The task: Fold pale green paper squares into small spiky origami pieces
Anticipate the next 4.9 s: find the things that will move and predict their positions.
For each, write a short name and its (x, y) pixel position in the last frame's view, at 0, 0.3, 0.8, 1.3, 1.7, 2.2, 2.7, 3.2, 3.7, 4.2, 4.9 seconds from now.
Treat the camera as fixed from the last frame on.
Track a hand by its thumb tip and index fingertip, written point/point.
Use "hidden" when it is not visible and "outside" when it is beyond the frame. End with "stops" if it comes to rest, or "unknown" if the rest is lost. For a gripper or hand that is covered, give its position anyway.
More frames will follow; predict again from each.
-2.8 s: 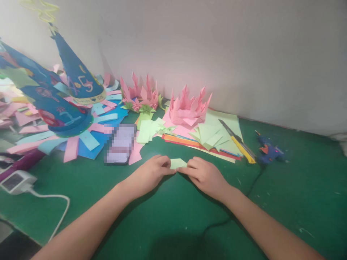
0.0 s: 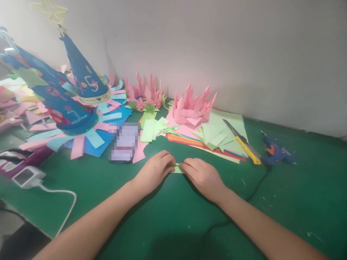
pale green folded paper: (178, 168) (177, 169) (177, 168) (177, 168) (176, 168) (178, 169) (181, 168) (184, 160) stops
left hand: (172, 167)/(174, 167) (173, 166)/(175, 169) (174, 166)/(174, 173) (174, 166)/(172, 173) (172, 167)/(169, 172) (171, 166)/(172, 170) (180, 171)/(176, 173) (178, 161)/(180, 163) (185, 161)/(181, 163) (182, 157)/(179, 165) (185, 160)/(181, 166)
right hand: (185, 168)/(180, 168) (185, 170)/(179, 168) (184, 170)/(182, 170) (184, 171)/(181, 171) (186, 172)/(178, 166) (190, 169)/(185, 169) (184, 172)/(182, 169) (186, 163)/(182, 158) (185, 161)/(186, 159) (186, 163)/(185, 156) (186, 164)/(185, 161)

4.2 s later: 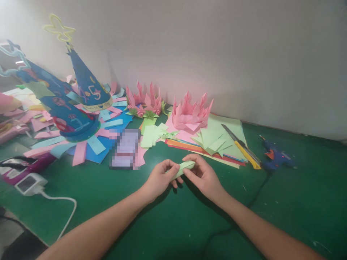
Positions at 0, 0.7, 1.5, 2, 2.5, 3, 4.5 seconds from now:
pale green folded paper: (184, 167) (184, 168) (183, 168) (180, 170) (182, 173) (181, 173) (176, 166)
right hand: (185, 169)/(184, 161) (185, 169)/(185, 167) (183, 168)/(182, 167) (181, 169)/(181, 169) (182, 174)/(179, 171) (180, 173)/(180, 172) (181, 169)/(184, 171)

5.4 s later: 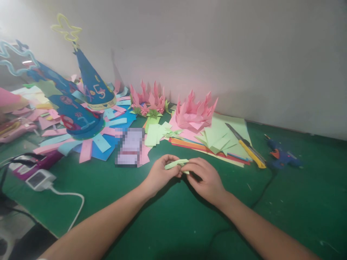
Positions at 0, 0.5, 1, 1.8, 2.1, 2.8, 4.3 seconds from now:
left hand: (184, 165)/(179, 161) (182, 163)/(180, 161) (179, 161)/(178, 157) (179, 158)/(179, 159) (183, 163)/(180, 163) (179, 166)/(180, 164) (182, 163)/(182, 158)
right hand: (188, 170)/(182, 172) (196, 167)/(185, 164) (186, 171)/(178, 162) (190, 167)/(190, 155) (185, 168)/(182, 166) (183, 169)/(181, 168) (186, 167)/(183, 165)

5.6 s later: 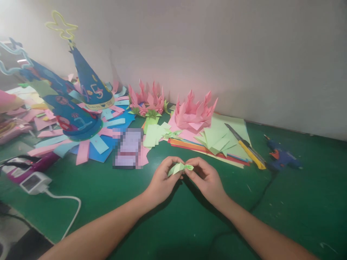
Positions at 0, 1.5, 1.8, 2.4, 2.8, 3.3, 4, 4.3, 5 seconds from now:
left hand: (183, 169)/(184, 165) (180, 170)/(183, 169) (184, 171)/(183, 169) (184, 173)/(179, 165) (184, 174)/(181, 167) (186, 174)/(182, 170) (180, 167)/(171, 155) (185, 169)/(175, 157) (185, 169)/(176, 160)
right hand: (186, 169)/(187, 170) (188, 167)/(187, 174) (187, 167)/(187, 175) (185, 177)/(179, 165) (191, 173)/(184, 171) (190, 171)/(186, 173) (183, 169)/(187, 165) (184, 168)/(192, 167) (184, 168)/(186, 171)

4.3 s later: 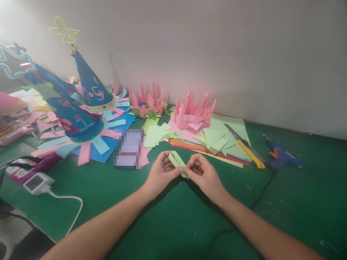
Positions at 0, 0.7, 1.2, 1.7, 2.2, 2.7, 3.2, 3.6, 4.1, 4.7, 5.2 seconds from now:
pale green folded paper: (178, 163) (181, 167) (181, 164) (183, 163) (182, 162) (180, 164) (183, 165) (184, 166) (183, 168) stops
left hand: (185, 168)/(175, 157) (185, 169)/(176, 160) (183, 166)/(173, 162) (185, 166)/(179, 163) (182, 165)/(180, 160) (179, 160)/(178, 157) (181, 162)/(178, 166) (181, 161)/(178, 168) (183, 164)/(180, 170) stops
right hand: (184, 167)/(192, 167) (184, 167)/(187, 170) (184, 167)/(186, 168) (186, 166)/(192, 162) (186, 166)/(189, 166) (188, 163)/(182, 167) (186, 166)/(186, 164) (187, 165)/(187, 165) (186, 167)/(186, 164) (184, 170)/(183, 169) (184, 170)/(183, 169)

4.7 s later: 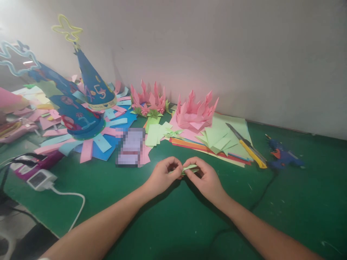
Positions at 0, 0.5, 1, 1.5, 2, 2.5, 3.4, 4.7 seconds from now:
pale green folded paper: (187, 169) (185, 168) (185, 169) (185, 168) (184, 172) (185, 169) (183, 165) (181, 164)
left hand: (185, 166)/(181, 171) (185, 164)/(181, 170) (184, 168)/(183, 172) (184, 169)/(183, 171) (183, 166)/(183, 171) (183, 166)/(182, 170) (183, 161)/(177, 164) (186, 171)/(183, 163)

